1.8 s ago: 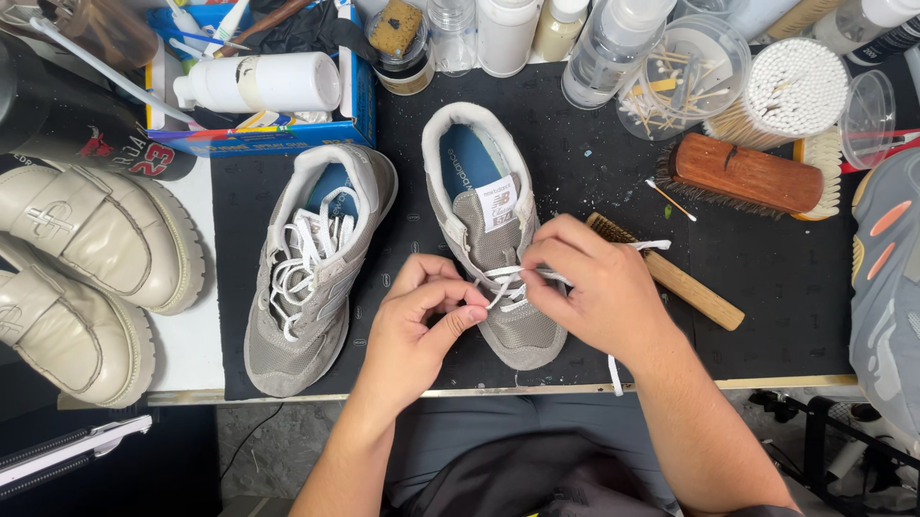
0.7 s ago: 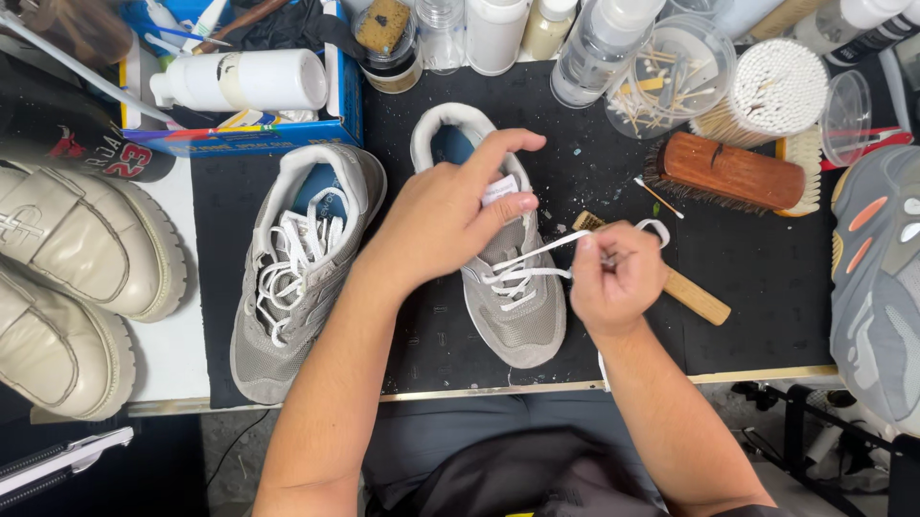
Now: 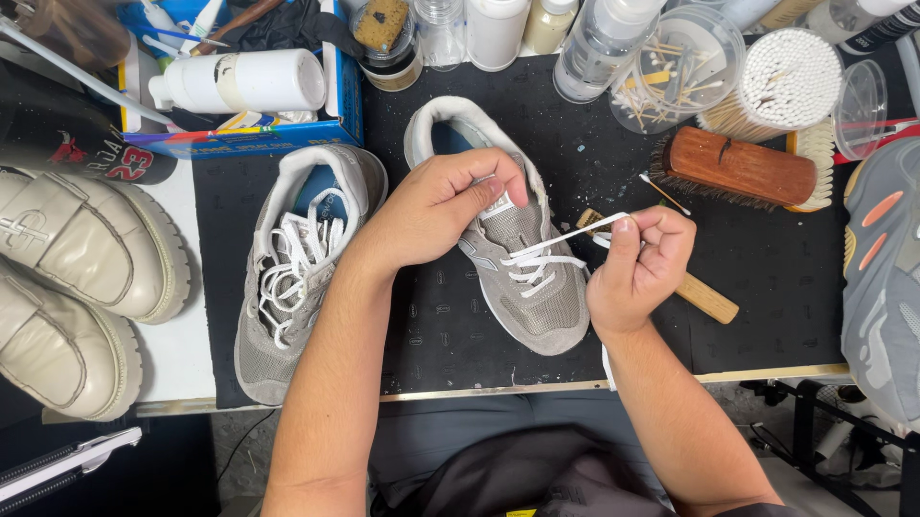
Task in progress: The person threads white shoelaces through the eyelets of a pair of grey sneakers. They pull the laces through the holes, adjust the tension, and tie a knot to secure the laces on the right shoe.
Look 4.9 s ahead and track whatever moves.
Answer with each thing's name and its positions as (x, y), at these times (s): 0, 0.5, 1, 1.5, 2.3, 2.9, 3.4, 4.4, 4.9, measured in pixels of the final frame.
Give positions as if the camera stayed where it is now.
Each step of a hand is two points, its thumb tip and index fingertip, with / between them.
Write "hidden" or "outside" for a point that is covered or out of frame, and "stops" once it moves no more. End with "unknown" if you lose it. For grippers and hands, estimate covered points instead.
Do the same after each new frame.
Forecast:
white shoelace: (532, 264) (532, 259) (506, 270) (518, 276) (559, 284) (502, 289) (505, 284) (528, 287) (526, 288)
left hand: (507, 185)/(516, 201) (497, 224)/(523, 197) (320, 279)/(344, 277) (394, 374)/(378, 323) (574, 302)/(592, 269) (470, 452)/(459, 422) (416, 450)/(435, 405) (512, 267)/(514, 251) (519, 271)/(516, 255)
right hand: (628, 221)/(639, 223) (596, 230)/(605, 227) (642, 266)/(647, 254) (594, 291)/(600, 285) (592, 295)/(598, 283) (501, 407)/(501, 365) (700, 229)/(694, 210) (542, 266)/(547, 254) (540, 275)/(541, 262)

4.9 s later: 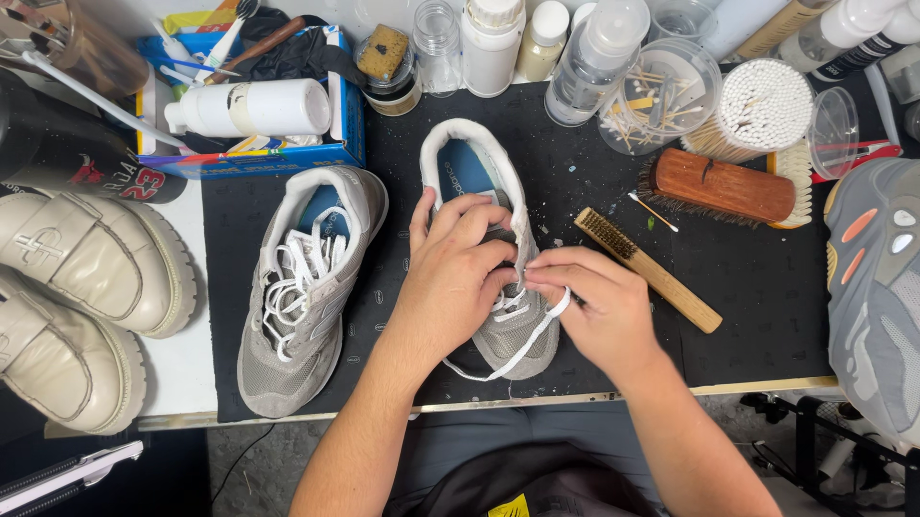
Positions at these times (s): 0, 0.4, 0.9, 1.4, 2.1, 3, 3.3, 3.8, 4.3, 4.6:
white shoelace: (520, 299) (516, 295) (498, 279) (494, 275) (500, 278) (509, 280) (516, 276) (511, 277) (515, 285) (513, 292)
left hand: (513, 282)/(510, 267) (517, 278)/(515, 270) (200, 260)/(192, 261) outside (450, 229)/(435, 225) (420, 236)/(411, 196) (522, 293)/(484, 216) (408, 241)/(406, 217) (505, 218)/(506, 166) (510, 240)/(516, 157)
right hand: (533, 286)/(533, 272) (524, 301)/(528, 240) (568, 287)/(517, 256) (535, 270)/(519, 254) (532, 293)/(522, 257) (531, 283)/(536, 248) (506, 339)/(524, 315) (895, 231)/(879, 230) outside (534, 288)/(532, 271)

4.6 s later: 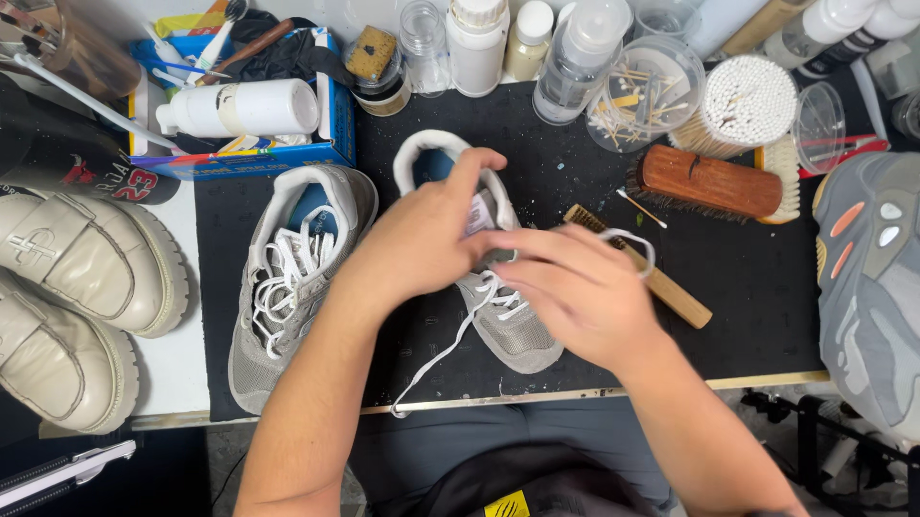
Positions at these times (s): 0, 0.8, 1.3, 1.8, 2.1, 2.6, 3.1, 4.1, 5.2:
white shoelace: (499, 290) (501, 286) (501, 284) (493, 277) (509, 272) (503, 276) (505, 274) (488, 285) (475, 281)
left hand: (496, 238)/(500, 156) (491, 238)/(509, 185) (499, 231)/(509, 187) (496, 226)/(518, 160) (499, 223)/(509, 176) (468, 301)/(466, 302) (93, 391)/(129, 379) (475, 273)/(457, 287) (359, 282)/(341, 305)
right hand: (519, 285)/(515, 268) (533, 277)/(507, 255) (524, 266)/(513, 250) (502, 274)/(485, 253) (452, 400)/(441, 383) (434, 465)/(419, 445) (500, 222)/(488, 216) (505, 269)/(511, 257) (509, 267)/(512, 258)

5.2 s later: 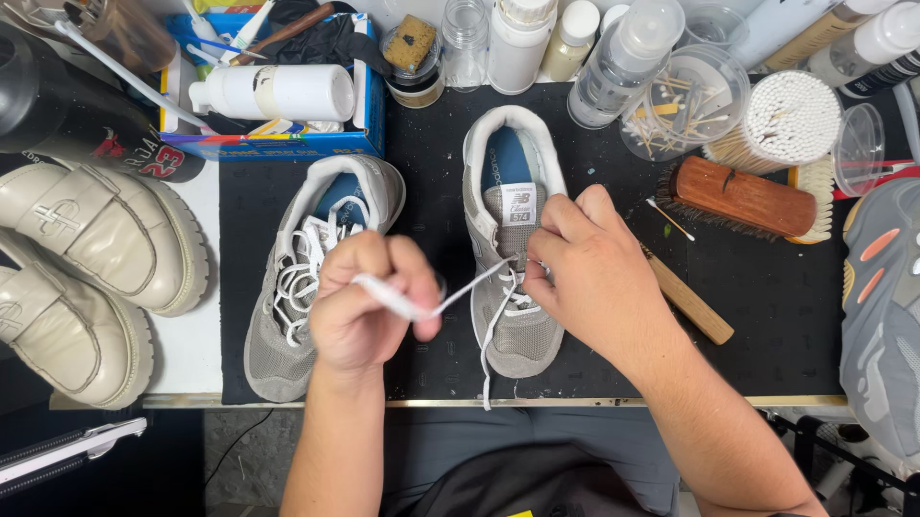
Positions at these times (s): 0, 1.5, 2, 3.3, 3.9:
white shoelace: (509, 284) (513, 283) (518, 275) (493, 297) (502, 287)
left hand: (392, 278)/(371, 301) (461, 280)/(447, 278) (325, 257)/(320, 248) (499, 312)/(488, 273) (479, 282)/(470, 273)
right hand: (538, 272)/(542, 263) (541, 237)/(524, 172) (521, 205)/(507, 183) (496, 316)/(494, 300) (519, 287)/(517, 274)

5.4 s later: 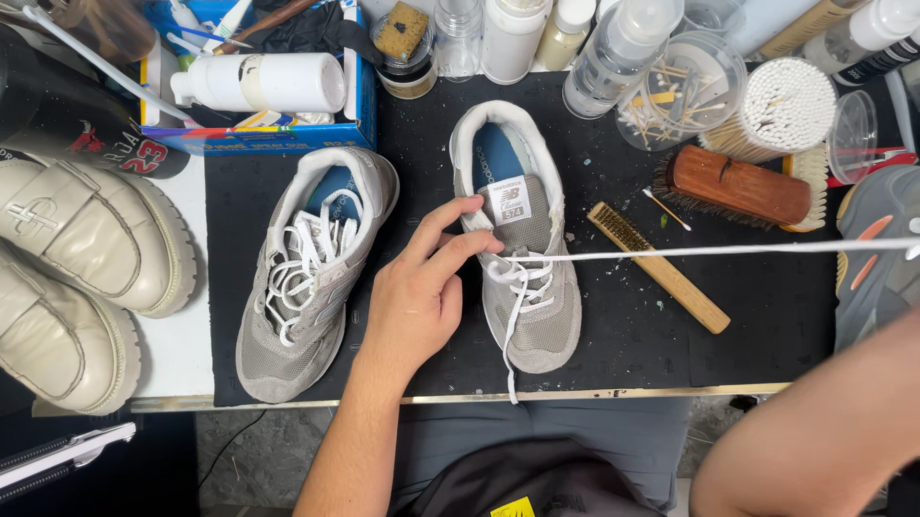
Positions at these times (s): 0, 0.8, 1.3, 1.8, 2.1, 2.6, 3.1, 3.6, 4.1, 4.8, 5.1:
left hand: (448, 274)/(491, 244) (547, 202)/(556, 174) (536, 204)/(541, 195) (546, 225)/(574, 180) (552, 220)/(578, 182) (562, 227)/(579, 184) (537, 351)/(500, 350) (447, 347)/(452, 314) (392, 301)/(382, 290) (560, 356)/(560, 331) (568, 347)/(573, 323)
right hand: outside (560, 253)/(572, 245) (586, 239)/(602, 240) (584, 240)/(595, 237) (589, 245)/(602, 247) (588, 243)/(595, 238) (584, 264)/(595, 251) (479, 431)/(485, 403) (694, 316)/(690, 305) (594, 322)/(593, 304) (593, 319)/(586, 307)

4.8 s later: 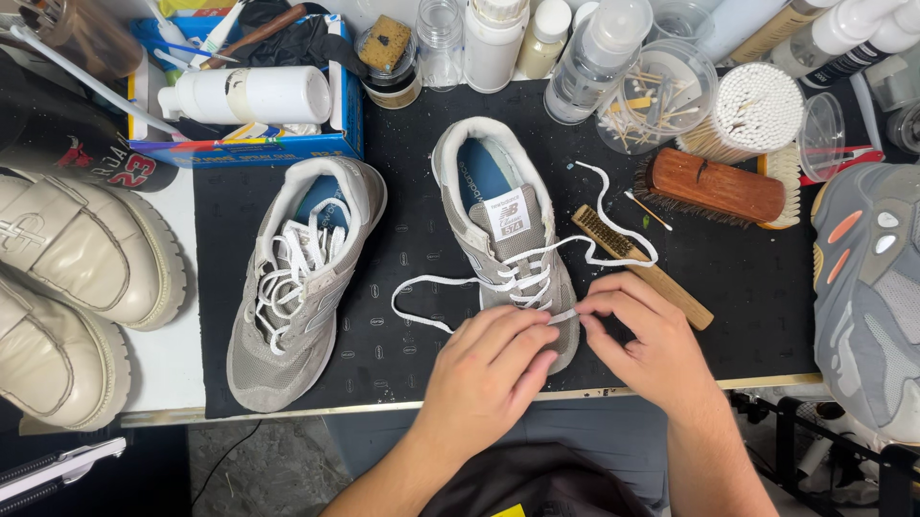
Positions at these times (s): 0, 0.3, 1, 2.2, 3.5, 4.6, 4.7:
white shoelace: (526, 279) (526, 277) (525, 274) (525, 283) (516, 285) (556, 271) (560, 272)
left hand: (551, 359)/(551, 335) (559, 350)/(563, 326) (514, 287)/(488, 300) (511, 290)/(518, 275) (521, 275)/(566, 205) (544, 277)/(558, 240) (542, 288)/(552, 258)
right hand: (585, 326)/(584, 308) (584, 323)/(577, 311) (545, 251)/(521, 193) (509, 242)/(510, 225) (536, 285)/(542, 272) outside (839, 276)/(864, 271)

